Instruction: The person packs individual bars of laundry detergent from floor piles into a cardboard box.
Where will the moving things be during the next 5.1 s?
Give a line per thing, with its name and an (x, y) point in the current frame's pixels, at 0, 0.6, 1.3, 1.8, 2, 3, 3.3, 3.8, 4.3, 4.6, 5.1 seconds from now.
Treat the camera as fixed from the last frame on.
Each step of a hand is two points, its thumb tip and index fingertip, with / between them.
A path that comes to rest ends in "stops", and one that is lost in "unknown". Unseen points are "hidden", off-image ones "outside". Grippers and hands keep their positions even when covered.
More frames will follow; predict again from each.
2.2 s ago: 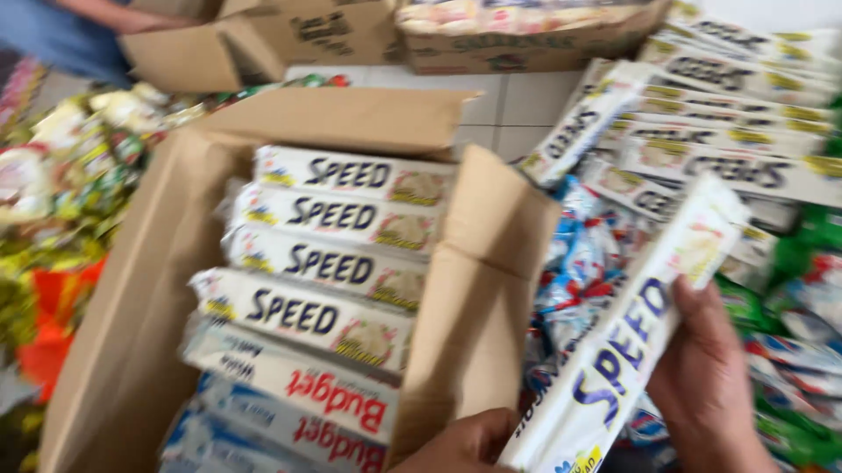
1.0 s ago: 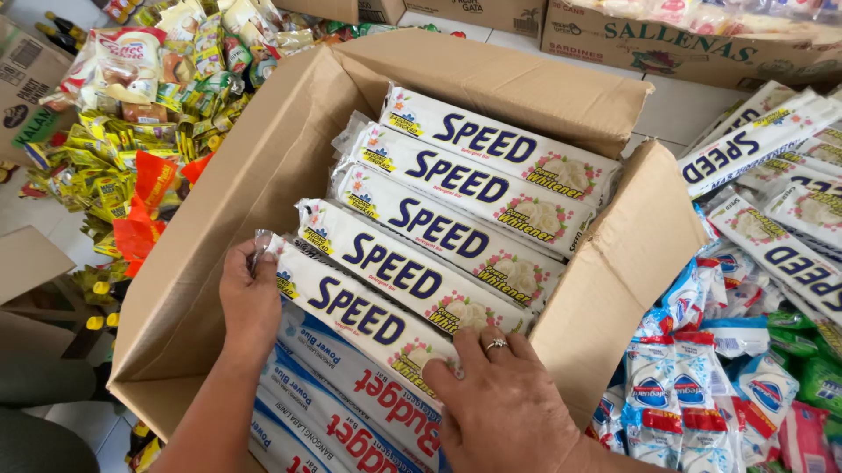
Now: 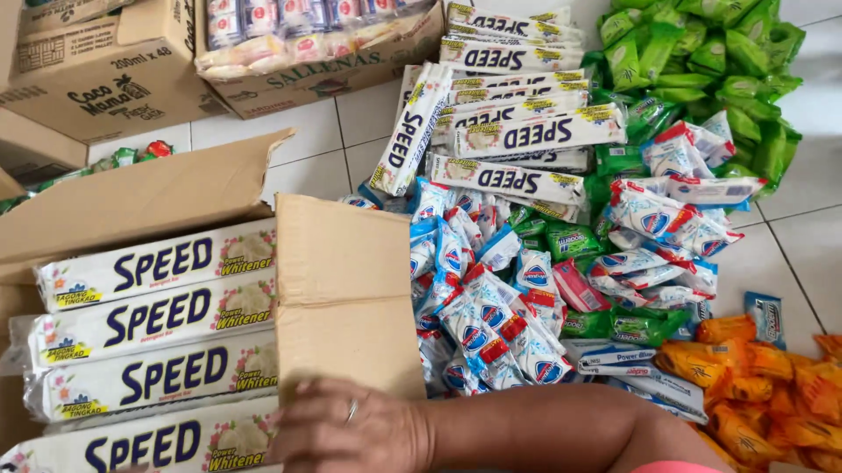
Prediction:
white Speed detergent bar: (507, 180) (515, 175) (496, 201) (493, 304) (501, 341) (220, 399) (148, 372) (179, 367) (197, 375) (196, 373) (152, 381)
right hand: (317, 470)/(282, 458) (540, 193)/(550, 173) (534, 229)/(552, 230) (501, 350)/(508, 350) (514, 398)/(517, 387) (411, 381)/(390, 378) (226, 366)/(187, 352) (254, 360)/(210, 346) (266, 363)/(206, 349) (255, 375)/(218, 345) (241, 369)/(214, 336)

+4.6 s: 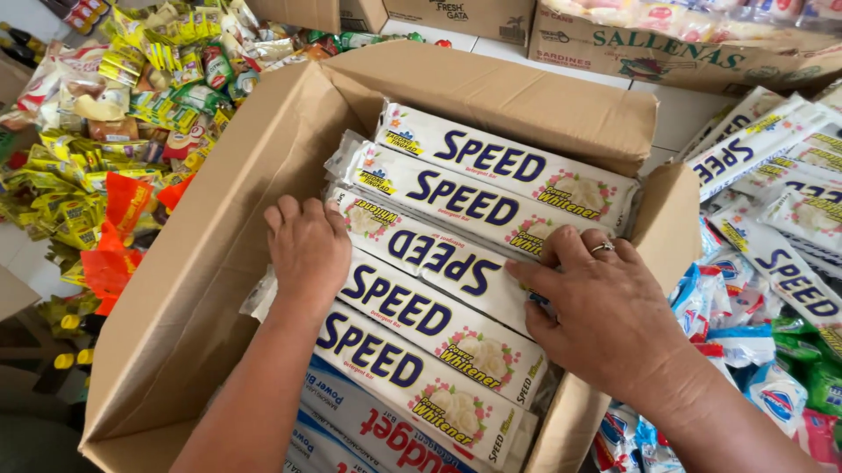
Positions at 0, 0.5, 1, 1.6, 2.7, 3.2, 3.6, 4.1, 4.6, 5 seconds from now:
white Speed detergent bar: (787, 273) (787, 273) (787, 273) (770, 280) (749, 356) (738, 434) outside (574, 318) (452, 223) (459, 163)
left hand: (333, 205)/(321, 215) (342, 203)/(321, 182) (764, 288)/(789, 264) (723, 355)/(711, 348) (748, 341)/(758, 368) (788, 372)/(787, 378) outside (514, 240)/(506, 187) (317, 172)/(318, 160) (356, 116)/(357, 122)
right hand: (534, 311)/(509, 259) (530, 298)/(522, 252) (746, 275)/(779, 258) (834, 348)/outside (795, 424)/(793, 410) outside outside (697, 452)/(711, 432) (603, 313)/(593, 284) (577, 205)/(575, 175)

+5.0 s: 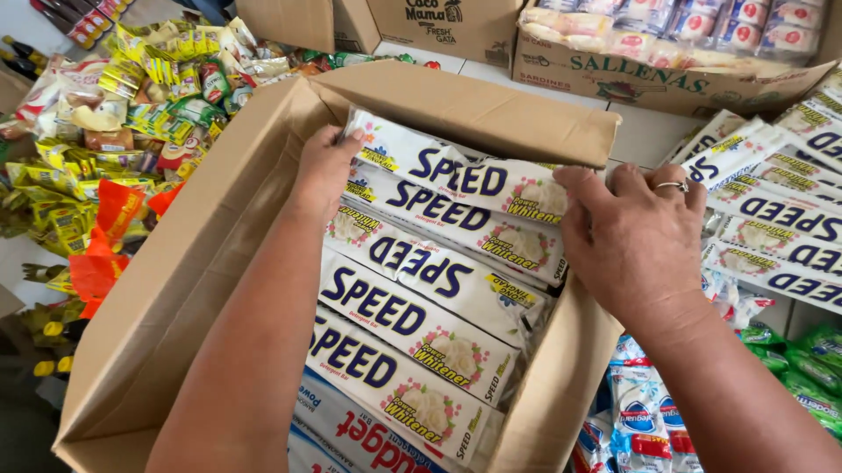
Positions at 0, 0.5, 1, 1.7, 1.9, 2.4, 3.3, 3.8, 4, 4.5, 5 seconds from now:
white Speed detergent bar: (458, 173) (474, 161) (481, 153) (472, 167) stops
white Speed detergent bar: (783, 279) (783, 279) (783, 279) (783, 279) (783, 279) (818, 307) (730, 381) (751, 315) (610, 264) (444, 214) (445, 216)
left hand: (361, 130)/(362, 137) (422, 172)/(378, 112) (417, 168)/(401, 129) (750, 293)/(749, 282) (756, 329)/(746, 320) (675, 346)/(674, 332) (790, 329)/(765, 333) (769, 275)/(750, 256) (573, 237)/(564, 197) (339, 180)/(331, 184) (358, 187)/(335, 194)
right hand: (570, 208)/(566, 180) (550, 220)/(591, 192) (572, 217)/(591, 187) (741, 258)/(738, 256) (782, 299)/(779, 298) (801, 301)/(796, 301) (767, 379)/(735, 349) (710, 457)/(671, 404) (667, 429)/(696, 369) (547, 279)/(566, 210) (547, 289)/(559, 229)

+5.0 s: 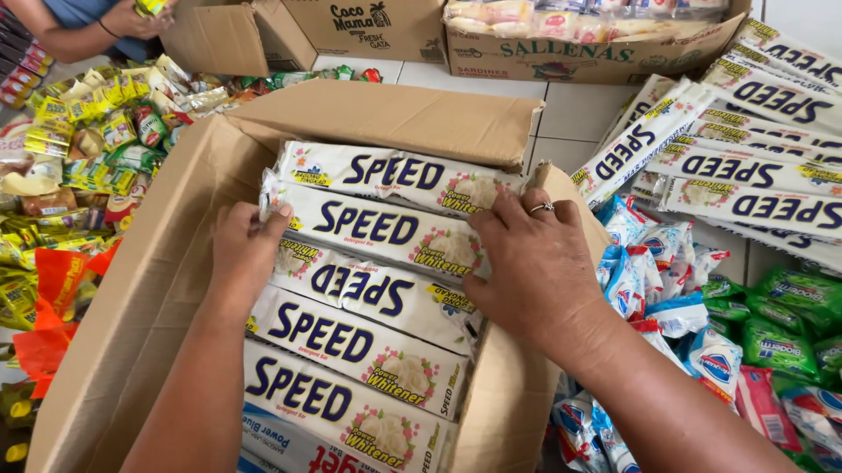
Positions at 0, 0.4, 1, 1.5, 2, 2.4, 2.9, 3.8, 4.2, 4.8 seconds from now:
white Speed detergent bar: (375, 227) (365, 213) (362, 221) stops
white Speed detergent bar: (641, 142) (641, 142) (641, 142) (656, 140) (665, 168) (672, 258) (662, 245) (322, 285) (318, 293) (324, 288)
left hand: (289, 212)/(268, 222) (281, 196)/(255, 183) (600, 239)/(616, 221) (584, 279)/(590, 243) (581, 287)/(590, 256) (654, 261)/(645, 239) (668, 162)/(651, 108) (211, 266)/(204, 242) (179, 274)/(179, 262) (204, 253)/(209, 236)
right hand: (475, 286)/(477, 225) (472, 264)/(477, 234) (591, 217)/(595, 213) (581, 207)/(586, 173) (632, 233)/(649, 226) (659, 310)/(647, 286) (626, 419)/(621, 337) (408, 351)/(390, 275) (413, 344)/(407, 277) (403, 340)/(397, 274)

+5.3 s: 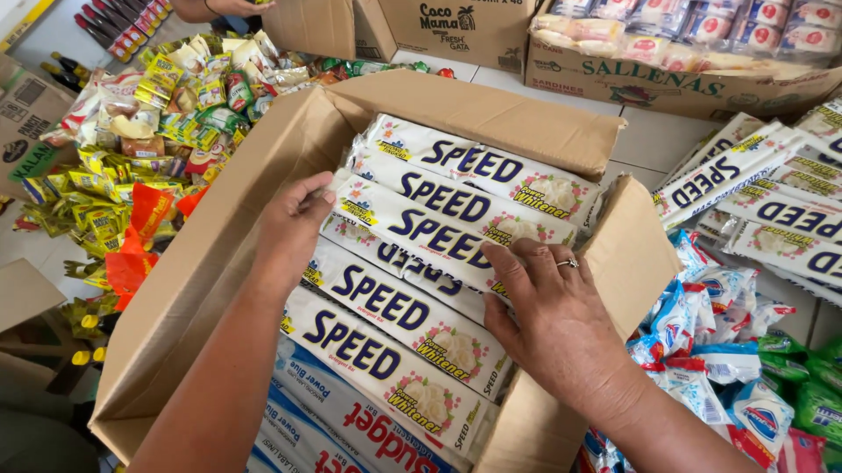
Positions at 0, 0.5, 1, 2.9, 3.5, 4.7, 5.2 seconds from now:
white Speed detergent bar: (441, 236) (434, 233) (442, 247) (450, 277) stops
left hand: (334, 199)/(329, 177) (345, 232)/(335, 218) (339, 229)/(332, 210) outside outside unknown
right hand: (494, 301)/(495, 246) (499, 303)/(489, 250) (503, 326)/(489, 286) outside outside outside unknown

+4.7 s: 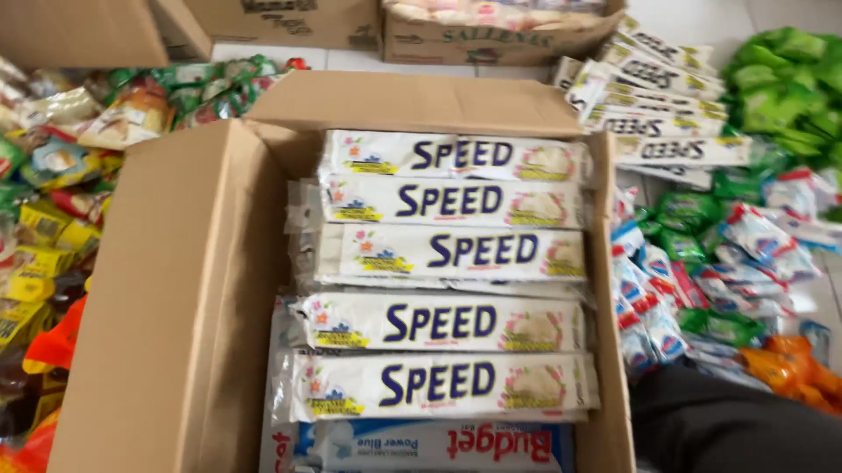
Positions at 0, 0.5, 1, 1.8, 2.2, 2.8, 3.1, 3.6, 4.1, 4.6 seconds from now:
white Speed detergent bar: (585, 89) (585, 89) (585, 89) (595, 107) (601, 128) (662, 185) (676, 213) (756, 180) (597, 255) (457, 321)

